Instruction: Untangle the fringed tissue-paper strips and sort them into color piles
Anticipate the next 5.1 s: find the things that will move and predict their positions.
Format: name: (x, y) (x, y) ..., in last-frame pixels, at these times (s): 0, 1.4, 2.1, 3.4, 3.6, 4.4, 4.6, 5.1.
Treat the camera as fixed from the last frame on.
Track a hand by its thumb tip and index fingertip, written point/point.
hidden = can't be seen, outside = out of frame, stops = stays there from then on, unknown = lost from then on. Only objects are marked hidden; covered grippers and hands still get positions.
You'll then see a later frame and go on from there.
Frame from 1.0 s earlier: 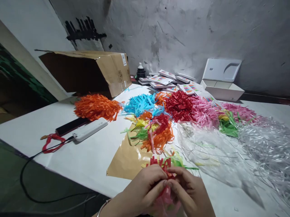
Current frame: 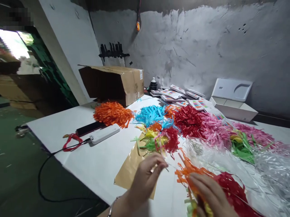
multicolored tissue fringe bunch: hidden (231, 193) (226, 188) (217, 201) (216, 199) (218, 193) (237, 211) outside
needle with white ribbon: (171, 166) (185, 188) (187, 204) (197, 176) (202, 175) (181, 171) (175, 154) (184, 178)
left hand: (162, 160)/(164, 167) (184, 186)/(184, 199) (180, 203)/(183, 205) (145, 160)/(147, 164) (153, 154)/(156, 146) (164, 144)/(164, 148) (128, 126)/(130, 125) (193, 186)/(194, 165)

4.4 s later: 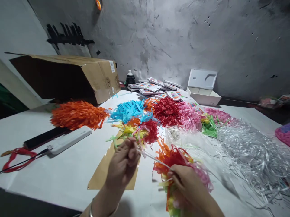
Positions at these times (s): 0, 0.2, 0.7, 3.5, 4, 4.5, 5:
multicolored tissue fringe bunch: (181, 169) (202, 178) (219, 182) stops
needle with white ribbon: (154, 159) (150, 146) (155, 165) hidden (171, 172) hidden hidden
blue tissue fringe strip: hidden hidden hidden (157, 158) (146, 195) (141, 196) (141, 193)
left hand: (133, 139)/(134, 142) (92, 127)/(90, 125) (162, 170)/(167, 151) (167, 161)/(163, 169) (158, 173)/(159, 176) (156, 179)/(154, 174) (157, 181)/(152, 185)
right hand: (168, 174)/(169, 183) (222, 164)/(222, 169) (159, 166)/(154, 172) (164, 179)/(160, 183) (171, 180)/(168, 181) unknown

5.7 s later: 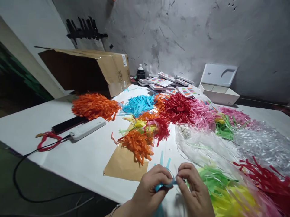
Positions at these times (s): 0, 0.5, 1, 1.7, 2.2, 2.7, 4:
needle with white ribbon: (175, 175) hidden hidden (176, 172) (176, 173) (176, 174) (161, 154)
blue tissue fringe strip: (163, 186) (173, 170) (173, 170) (173, 170) (173, 170) (173, 170) hidden
orange tissue fringe strip: (137, 145) (136, 146) (148, 160) (159, 165) (159, 164) (158, 163) hidden
left hand: (168, 187)/(172, 192) (127, 139)/(133, 132) (162, 182)/(162, 190) (172, 178)/(174, 183) (171, 173)/(171, 176) (170, 177)/(175, 177) (146, 143)/(148, 147)

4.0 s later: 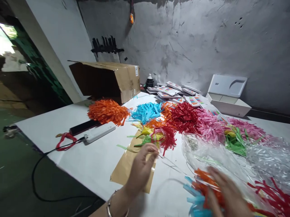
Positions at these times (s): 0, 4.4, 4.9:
yellow tissue fringe strip: (145, 131) (138, 113) (100, 146)
left hand: (156, 151)/(157, 155) (128, 108)/(129, 108) (112, 129)/(117, 127)

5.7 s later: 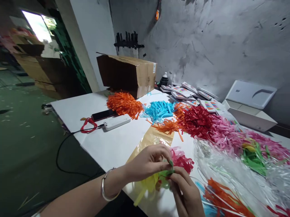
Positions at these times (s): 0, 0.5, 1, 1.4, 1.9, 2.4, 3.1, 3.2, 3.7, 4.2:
needle with white ribbon: hidden (181, 177) (183, 180) (182, 184) (182, 186) (186, 187) (177, 155) (185, 165) (192, 174) (182, 175)
orange tissue fringe strip: (224, 198) (224, 198) (224, 198) (224, 198) (224, 198) (224, 198) (228, 193) (243, 204) stops
yellow tissue fringe strip: (147, 184) (167, 206) (173, 203) (168, 204) (168, 202) (175, 203) (173, 175) (175, 183) (167, 167) (167, 167)
green tissue fringe strip: (165, 174) (175, 184) (175, 186) (174, 193) (174, 195) (178, 197) (196, 192) (197, 194) (204, 185) (204, 185)
pink tissue fringe strip: (177, 154) (177, 154) (177, 154) (177, 154) (177, 154) (177, 154) (177, 154) (177, 154) (168, 162) (175, 170)
left hand: (175, 168)/(173, 171) (182, 167)/(176, 169) (182, 168)/(175, 171) (183, 185)/(179, 171) (183, 185)/(180, 174) (189, 183)/(180, 183) (169, 150)/(168, 155) (176, 160)/(174, 166) (159, 170)/(164, 175) (170, 165)/(171, 170)
right hand: (170, 180)/(162, 177) (186, 187)/(179, 179) (188, 188)/(181, 182) (186, 190)/(181, 186) (186, 193)/(180, 194) (186, 196)/(184, 186) (216, 189)/(214, 182) (211, 189)/(211, 174) (201, 186)/(197, 184) (186, 183)/(180, 180)

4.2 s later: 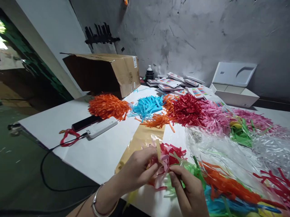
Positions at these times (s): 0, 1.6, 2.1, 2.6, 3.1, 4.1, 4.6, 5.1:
needle with white ribbon: (169, 169) hidden hidden (177, 176) (178, 175) (182, 169) stops
yellow tissue fringe strip: (129, 193) (129, 193) (129, 193) (129, 193) (129, 193) (162, 199) (159, 198) (157, 195)
pink tissue fringe strip: (162, 166) (169, 164) (168, 165) (167, 164) (155, 153) (160, 154) (165, 155) (165, 156)
left hand: (157, 162)/(158, 167) (173, 172)/(174, 175) (174, 173)/(176, 175) (170, 170)/(172, 171) (161, 161)/(163, 157) (174, 176)/(173, 175) (172, 171)/(170, 172) (171, 172)/(165, 169)

